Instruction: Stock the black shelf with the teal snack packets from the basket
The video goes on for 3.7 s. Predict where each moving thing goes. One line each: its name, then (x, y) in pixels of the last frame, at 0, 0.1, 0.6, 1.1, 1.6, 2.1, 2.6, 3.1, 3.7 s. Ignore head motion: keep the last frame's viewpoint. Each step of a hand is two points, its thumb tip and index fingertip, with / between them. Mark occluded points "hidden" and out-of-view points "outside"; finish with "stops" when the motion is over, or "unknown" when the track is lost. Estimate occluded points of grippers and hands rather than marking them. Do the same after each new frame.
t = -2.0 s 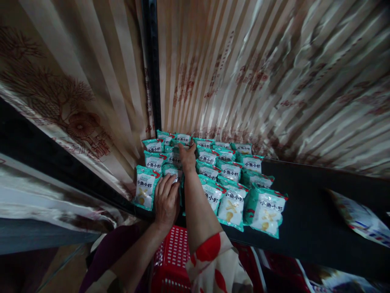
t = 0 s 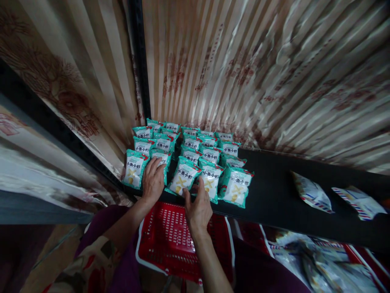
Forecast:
teal snack packet: (185, 177) (185, 177) (183, 172) (182, 172) (182, 171) (181, 170) (179, 169) stops
teal snack packet: (191, 157) (191, 157) (191, 157) (191, 157) (191, 157) (191, 157) (186, 153) (183, 153) (181, 152)
left hand: (162, 171)/(167, 165) (162, 170)/(167, 165) (161, 171)/(168, 167) (176, 187)/(183, 181) (181, 186)/(189, 177) (179, 187)/(188, 177) stops
right hand: (187, 189)/(200, 177) (189, 188)/(202, 176) (189, 184)/(196, 173) (189, 186)/(194, 175) (195, 186)/(194, 176) (197, 171)/(199, 164) (196, 168)/(198, 161) (194, 168)/(195, 162) (197, 164)/(197, 158)

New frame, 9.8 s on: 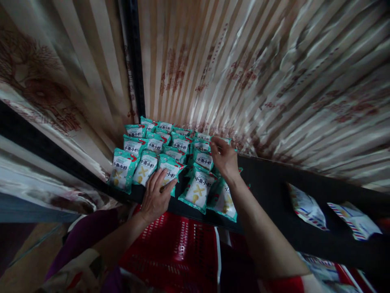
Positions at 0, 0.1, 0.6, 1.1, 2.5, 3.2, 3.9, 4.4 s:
teal snack packet: (199, 188) (199, 188) (199, 188) (196, 181) (191, 180) stops
left hand: (167, 190)/(176, 181) (167, 190)/(176, 181) (169, 192)/(176, 180) (168, 192)/(176, 180) (182, 197)/(189, 187) stops
right hand: (213, 145)/(210, 140) (217, 160)/(214, 152) (197, 202)/(203, 186) (194, 194)/(211, 181) (200, 174)/(214, 168) (197, 171)/(205, 163) (217, 160)/(214, 156) (217, 158)/(211, 153)

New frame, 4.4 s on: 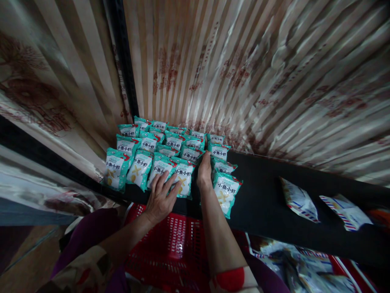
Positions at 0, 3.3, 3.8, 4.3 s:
left hand: (175, 192)/(181, 183) (174, 193)/(181, 185) (191, 214)/(200, 205) (198, 212)/(209, 204)
right hand: (209, 154)/(204, 150) (219, 129)/(214, 125) (250, 155)/(236, 157) unknown

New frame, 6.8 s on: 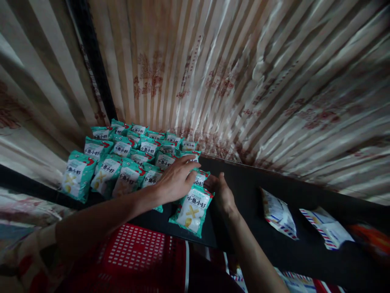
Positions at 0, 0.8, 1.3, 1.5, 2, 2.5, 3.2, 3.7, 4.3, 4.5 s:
teal snack packet: (199, 179) (199, 179) (189, 184) (189, 184) (188, 182) (187, 182) (182, 183) stops
left hand: (193, 171)/(200, 168) (168, 179)/(176, 173) (183, 245)/(189, 218) (181, 240)/(187, 214) (179, 229)/(184, 207) (178, 227)/(183, 205) (177, 227)/(181, 206) (174, 229)/(180, 209) (171, 225)/(176, 207) (171, 225)/(177, 207)
right hand: (219, 173)/(204, 176) (211, 171)/(196, 178) (209, 176)/(193, 180) (210, 173)/(200, 181) (205, 171)/(197, 169) (202, 168)/(188, 172) (207, 199)/(204, 194) (194, 209)/(193, 200) (199, 204)/(197, 202) (202, 215)/(197, 207)

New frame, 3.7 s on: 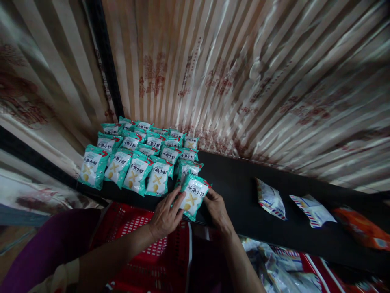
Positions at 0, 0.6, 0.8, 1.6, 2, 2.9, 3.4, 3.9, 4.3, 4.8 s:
teal snack packet: (193, 196) (191, 195) (192, 195) (189, 192) (190, 189) (186, 188) stops
left hand: (180, 209)/(186, 192) (178, 207)/(182, 191) (178, 207)/(183, 191) (157, 224)/(168, 214) (159, 223)/(168, 214) (158, 225)/(169, 215) (167, 212)/(179, 200) (170, 205)/(180, 194) (170, 206)/(182, 197) (173, 207)/(184, 196)
right hand: (198, 192)/(196, 186) (202, 189)/(199, 188) (204, 197)/(200, 192) (192, 201)/(199, 189) (191, 201)/(203, 188) (187, 199)/(199, 186) (194, 198)/(204, 184) (189, 196)/(197, 182) stops

